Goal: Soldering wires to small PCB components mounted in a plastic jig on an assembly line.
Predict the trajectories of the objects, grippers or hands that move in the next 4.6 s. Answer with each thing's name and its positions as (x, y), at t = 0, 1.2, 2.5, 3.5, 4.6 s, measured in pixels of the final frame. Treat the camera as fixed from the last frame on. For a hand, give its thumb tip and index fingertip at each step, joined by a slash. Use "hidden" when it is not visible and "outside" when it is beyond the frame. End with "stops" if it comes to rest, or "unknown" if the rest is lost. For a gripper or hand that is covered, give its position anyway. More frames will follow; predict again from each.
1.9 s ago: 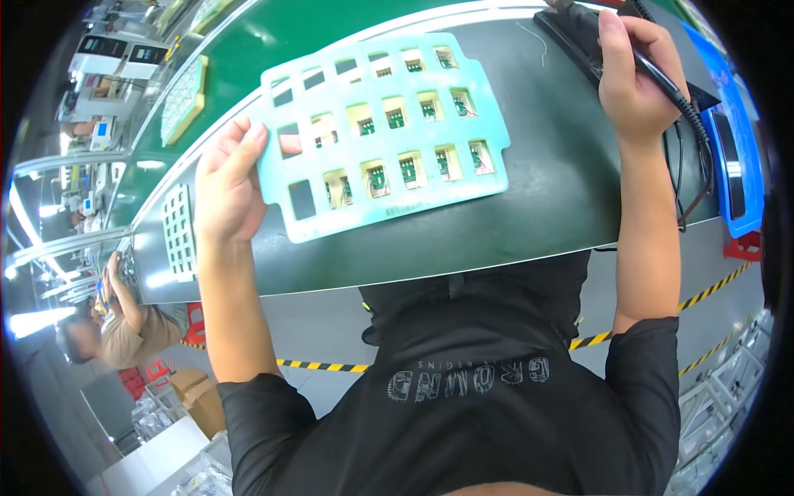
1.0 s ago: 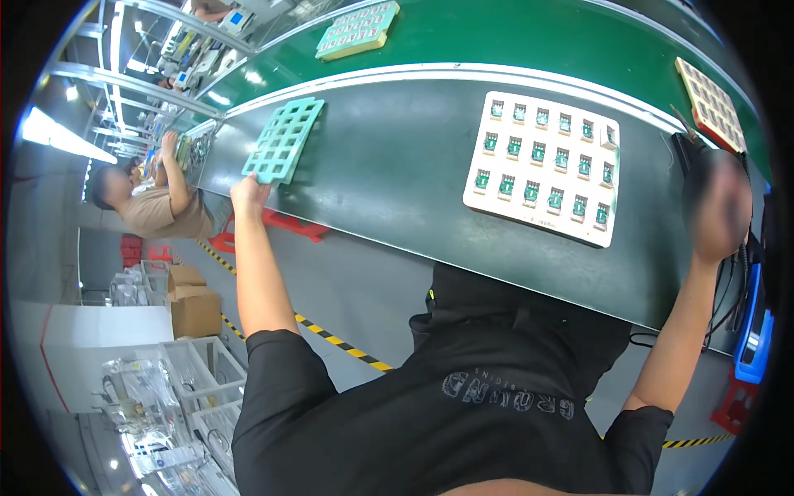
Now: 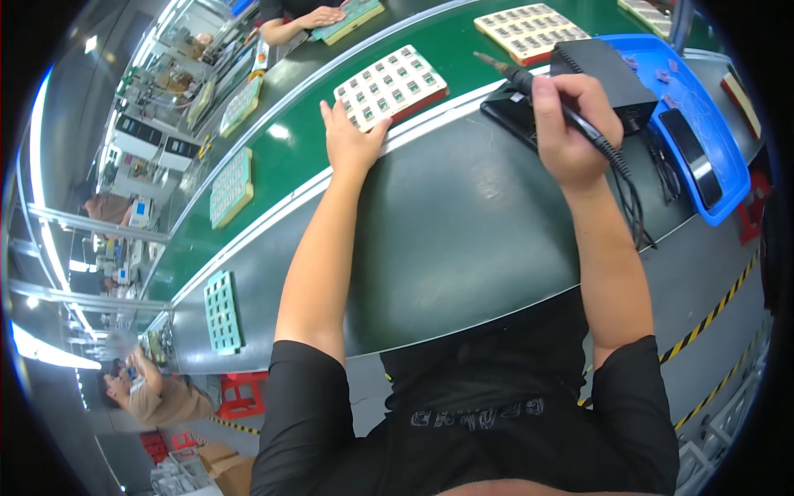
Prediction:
white jig with small PCBs: (390, 89) (371, 96) stops
black soldering iron: (531, 86) (492, 111) (457, 139) (479, 101) (442, 84)
thin solder wire: (428, 27) (428, 27) (428, 27) (428, 27) (397, 235)
left hand: (390, 120)/(343, 99) (364, 175)/(362, 173) (328, 187)/(322, 194) (453, 205)/(437, 194) (279, 287)/(280, 285)
right hand: (540, 79)/(551, 86) (498, 97)/(508, 109) (465, 138)/(475, 137) (485, 103)/(504, 99) (450, 106)/(452, 61)

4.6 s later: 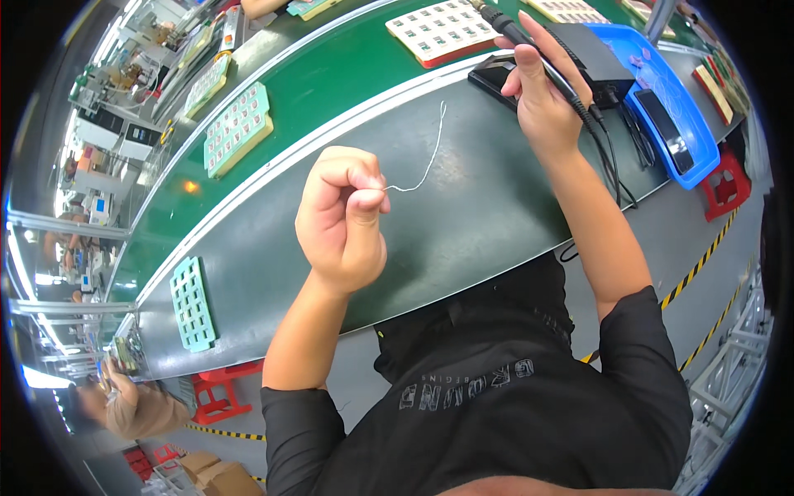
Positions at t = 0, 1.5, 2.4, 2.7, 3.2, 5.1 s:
black soldering iron: (514, 33) (423, 69) (443, 76) (441, 80) (419, 81) (485, 47)
thin solder wire: (433, 159) (395, 158) (393, 153) (399, 151) (401, 163) (387, 136)
left hand: (376, 182)/(371, 183) (363, 174)/(372, 183) (363, 173)/(367, 181) (394, 184)/(385, 156) (390, 188)/(399, 190) (371, 168)/(372, 168)
right hand: (524, 48)/(518, 19) (430, 129)/(421, 80) (425, 117)/(426, 84) (427, 125)/(425, 87) (426, 138)/(415, 100) (533, 26)/(496, 24)

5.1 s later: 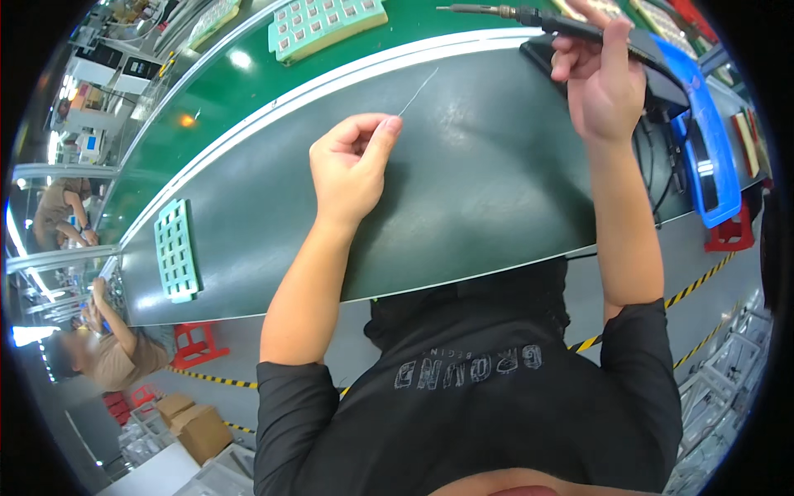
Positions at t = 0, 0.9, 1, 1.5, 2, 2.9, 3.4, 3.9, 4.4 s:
black soldering iron: (553, 24) (545, 55) (551, 56) (565, 57) (560, 63) (547, 68) (539, 67) (498, 61) (490, 61)
thin solder wire: (418, 92) (417, 90) (420, 93) (423, 99) (424, 98) (422, 98) (414, 99) (389, 92) (390, 91)
left hand: (392, 124)/(393, 124) (394, 126)/(395, 124) (394, 127)/(397, 123) (381, 129)/(387, 124) (383, 128)/(386, 125) (384, 127)/(385, 125) (377, 127)/(379, 126) (361, 122)/(366, 122) (362, 120)/(365, 121)
right hand: (613, 22)/(571, 4) (592, 46)/(566, 46) (593, 47)/(570, 46) (600, 49)/(577, 48) (606, 54)/(579, 53) (591, 53)/(564, 54) (587, 46)/(563, 52) (587, 39)/(573, 46) (576, 40)/(556, 47)

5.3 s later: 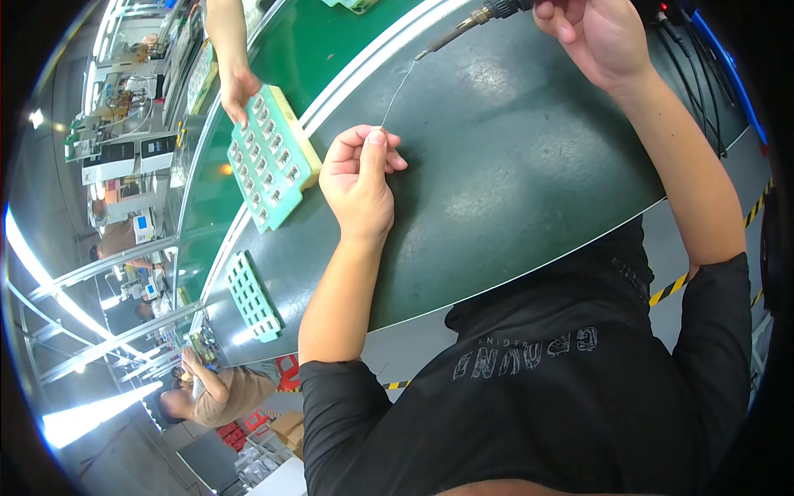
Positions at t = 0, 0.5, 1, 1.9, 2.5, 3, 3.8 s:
black soldering iron: (502, 7) (499, 10) (492, 14) outside outside outside outside
thin solder wire: (397, 92) (398, 95) (297, 169) (226, 239) hidden hidden (490, 19)
teal-covered jig with wired PCBs: (270, 157) (270, 157) (270, 157) (270, 157) (270, 157) (270, 157) (297, 158)

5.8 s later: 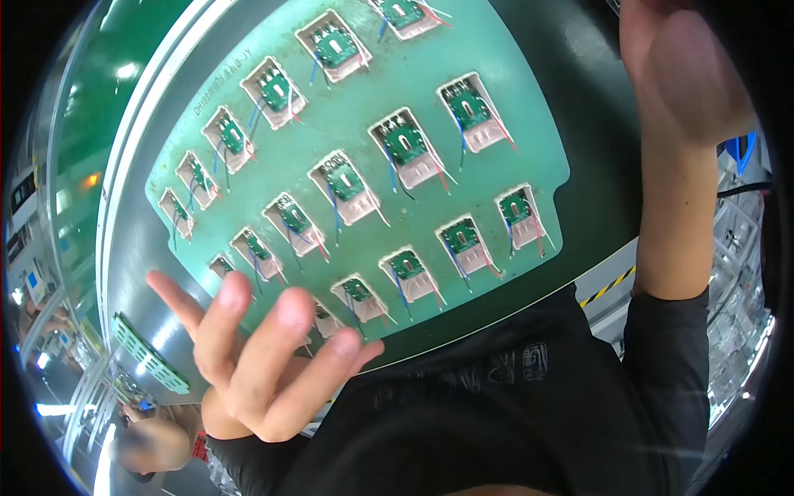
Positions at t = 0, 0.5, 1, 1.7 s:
left hand: (360, 354)/(348, 335) (121, 324)/(100, 239) (176, 243)/(140, 198) (201, 247)/(158, 196)

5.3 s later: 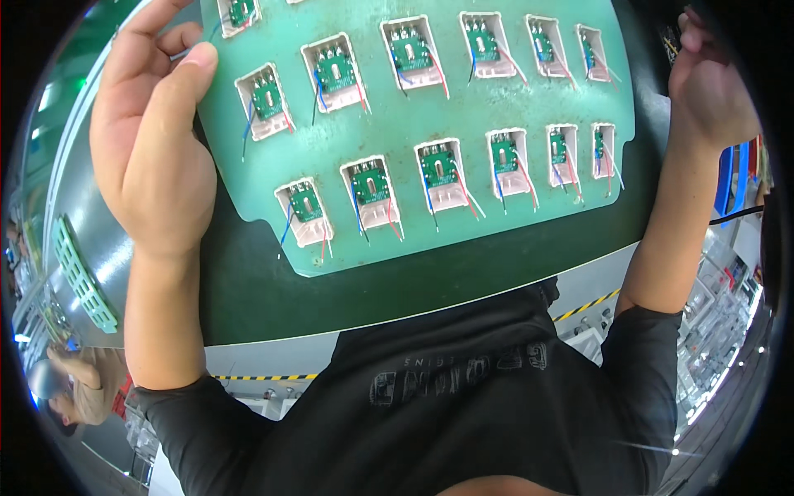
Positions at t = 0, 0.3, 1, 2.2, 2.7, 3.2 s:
black soldering iron: hidden hidden hidden hidden (731, 302) (481, 378)
teal-covered jig with wired PCBs: (440, 68) (440, 62) (443, 68) (426, 61) (391, 87) (391, 87)
left hand: (193, 47)/outside (210, 34)/outside (219, 45)/outside (209, 19)/outside (140, 39)/(151, 6) (175, 34)/outside

